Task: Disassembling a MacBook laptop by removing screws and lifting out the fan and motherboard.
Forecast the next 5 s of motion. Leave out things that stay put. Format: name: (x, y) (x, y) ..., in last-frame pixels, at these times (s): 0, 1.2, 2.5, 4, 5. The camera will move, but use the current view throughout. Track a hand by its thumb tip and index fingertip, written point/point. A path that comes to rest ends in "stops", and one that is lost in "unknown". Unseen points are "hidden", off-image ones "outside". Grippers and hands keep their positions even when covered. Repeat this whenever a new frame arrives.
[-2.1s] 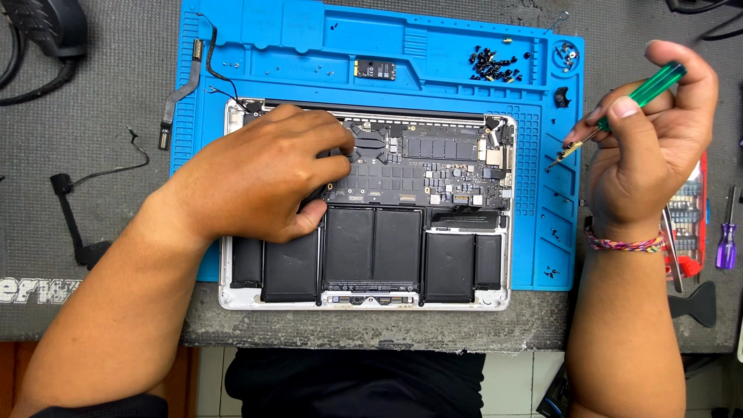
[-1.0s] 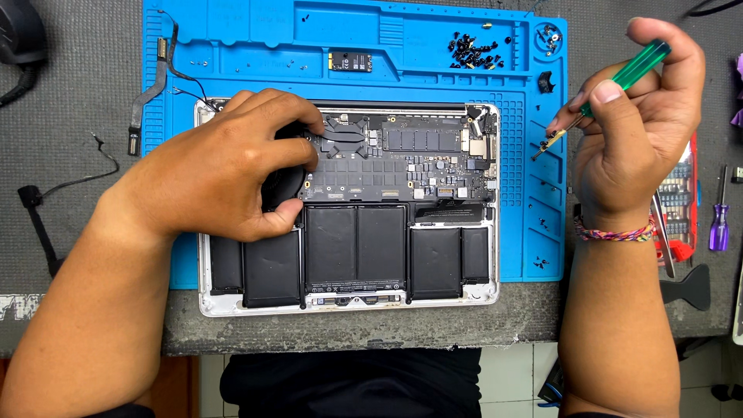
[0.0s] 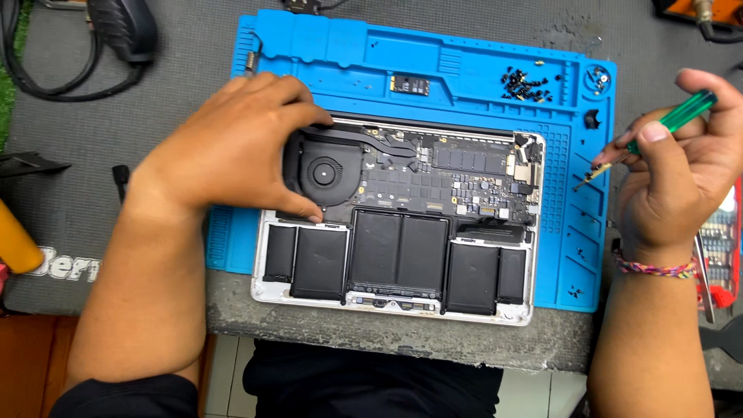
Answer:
green-handled screwdriver: (650, 136) (644, 120) (546, 162) (556, 141) (595, 138)
right hand: (650, 127)/(684, 81) (635, 114)/(671, 78) (536, 154)/(535, 153) (547, 146)/(542, 134) (541, 140)/(543, 154)

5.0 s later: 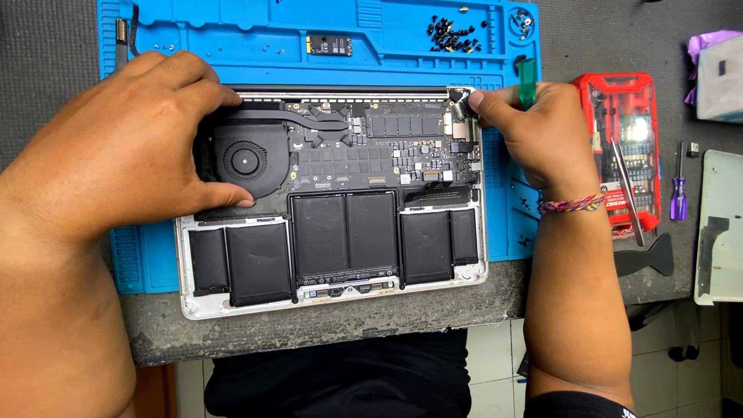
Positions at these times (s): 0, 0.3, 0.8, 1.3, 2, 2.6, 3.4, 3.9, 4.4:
green-handled screwdriver: (526, 87) (533, 88) (520, 82) (509, 83) (512, 85) (511, 96) (526, 65) (508, 111) (503, 75)
right hand: (474, 95)/(479, 110) (485, 88)/(474, 109) (462, 100)/(477, 114) (468, 94)/(482, 121) (469, 93)/(474, 106) (458, 123)/(484, 92) (481, 67)/(506, 59) (487, 103)/(468, 97) (482, 71)/(487, 68)

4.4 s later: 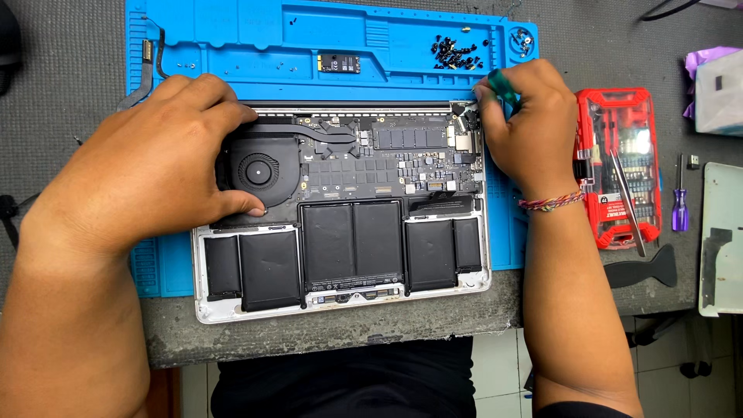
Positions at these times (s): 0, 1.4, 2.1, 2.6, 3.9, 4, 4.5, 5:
green-handled screwdriver: (504, 93) (556, 106) (572, 107) (534, 119) (482, 147) stops
left hand: (254, 216)/(248, 117) (253, 217)/(249, 105) (253, 215)/(246, 117) (248, 210)/(245, 115) (189, 98)/(177, 84) (192, 131)/(207, 126) (205, 148)/(220, 151) (219, 132)/(218, 130)
right hand: (484, 89)/(489, 86) (533, 94)/(530, 74) (544, 103)/(543, 72) (519, 98)/(529, 66) (473, 124)/(480, 100) (471, 125)/(479, 101) (467, 133)/(469, 110) (466, 135)/(466, 112)

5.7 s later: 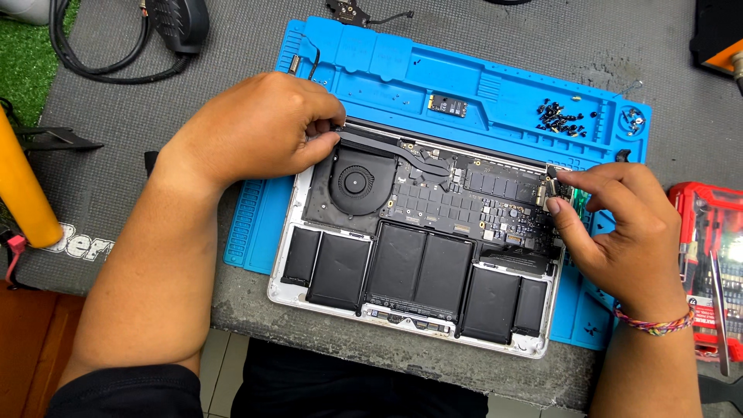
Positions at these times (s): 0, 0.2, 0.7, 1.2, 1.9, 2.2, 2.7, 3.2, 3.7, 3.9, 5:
black cooling fan: (356, 182) (356, 182) (356, 182) (356, 182) (354, 180) (354, 184) (327, 291) (459, 11) (408, 14) stops
motherboard with heat pipe: (467, 197) (467, 197) (474, 196) (481, 198) (488, 196) (488, 192) (478, 194) (473, 196) (473, 196) (476, 197) (463, 197)
left hand: (331, 138)/(321, 134) (328, 136)/(328, 135) (332, 131)/(336, 128) (334, 134)/(339, 124) (331, 131)/(339, 126) (337, 128)/(339, 122) (335, 131)/(340, 125) (331, 140)/(337, 133) (316, 134)/(306, 150) (331, 146)/(337, 135) (371, 156)/(377, 127)
right hand: (556, 197)/(564, 176) (556, 197)/(562, 176) (535, 202)/(541, 181) (323, 264)/(358, 194) (360, 226)/(344, 149) (367, 222)/(347, 169) (356, 316)/(320, 285) (460, 46)/outside (439, 26)/outside (485, 45)/outside (631, 191)/(642, 188)

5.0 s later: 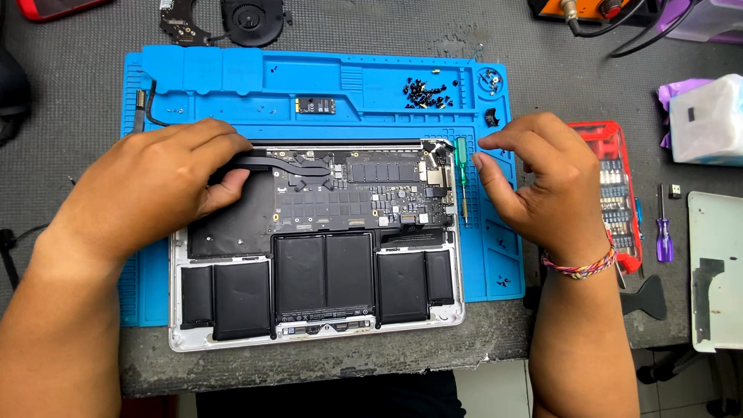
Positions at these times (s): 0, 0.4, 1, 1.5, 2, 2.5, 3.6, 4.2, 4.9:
left hand: (238, 175)/(237, 144) (236, 166)/(235, 135) (232, 162)/(244, 141) (233, 153)/(248, 135) (312, 239)/(290, 133) (311, 226)/(290, 138) (310, 235)/(292, 145) (308, 239)/(291, 148) (306, 241)/(291, 146)
right hand: (478, 150)/(486, 145) (480, 149)/(485, 145) (478, 154)/(478, 150) (480, 163)/(475, 146) (470, 172)/(470, 147) (471, 174)/(469, 147) (442, 194)/(442, 183) (453, 191)/(448, 160) (449, 189)/(445, 167)

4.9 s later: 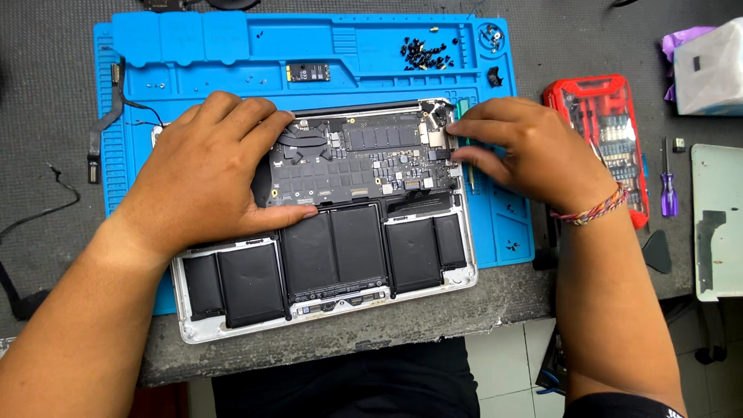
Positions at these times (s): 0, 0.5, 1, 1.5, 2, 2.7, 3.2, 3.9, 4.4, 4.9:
left hand: (311, 217)/(287, 118) (311, 218)/(287, 119) (310, 218)/(284, 120) (314, 219)/(288, 123) (313, 218)/(285, 122) (318, 212)/(282, 118) (322, 209)/(283, 110) (302, 202)/(288, 106) (306, 211)/(293, 116) (306, 211)/(293, 117)
right hand: (455, 155)/(449, 132) (464, 150)/(438, 145) (461, 167)/(456, 158) (469, 161)/(463, 156) (455, 143)/(454, 136) (460, 102)/(469, 113) (461, 107)/(466, 112) (459, 109)/(463, 112) (456, 130)/(459, 112) (451, 111)/(451, 113)

